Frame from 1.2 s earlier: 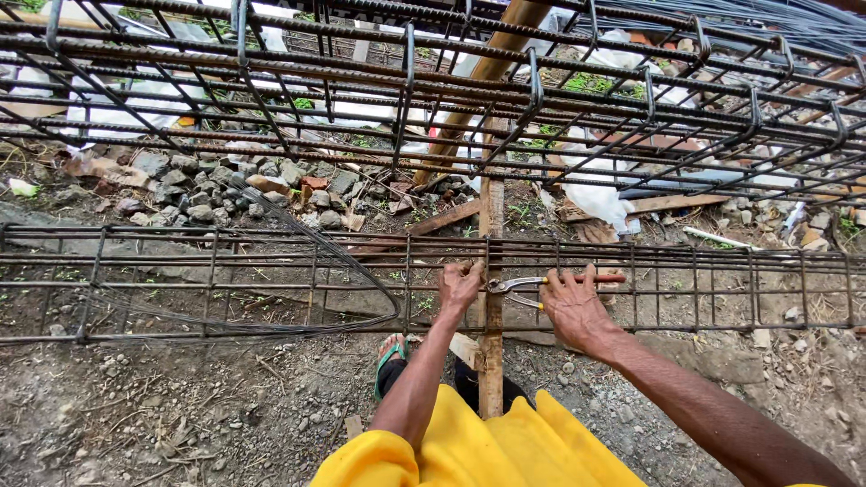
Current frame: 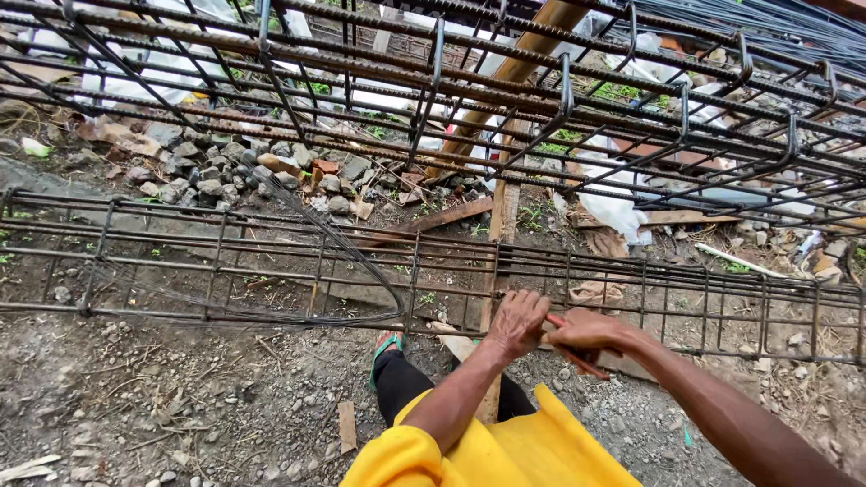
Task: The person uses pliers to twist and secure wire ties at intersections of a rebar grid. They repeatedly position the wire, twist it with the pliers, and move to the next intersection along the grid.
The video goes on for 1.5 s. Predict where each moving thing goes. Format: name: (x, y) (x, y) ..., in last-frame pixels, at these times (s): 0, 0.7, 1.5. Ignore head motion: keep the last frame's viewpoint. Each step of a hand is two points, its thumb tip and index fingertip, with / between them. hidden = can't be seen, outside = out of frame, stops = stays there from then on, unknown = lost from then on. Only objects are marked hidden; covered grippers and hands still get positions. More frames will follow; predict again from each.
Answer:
red-handled pliers: (568, 338) (582, 314) (592, 323)
left hand: (541, 329)/(540, 315) (555, 320)/(565, 306) (571, 323)/(571, 312)
right hand: (550, 342)/(563, 350) (581, 337)/(595, 344) (576, 334)/(591, 350)

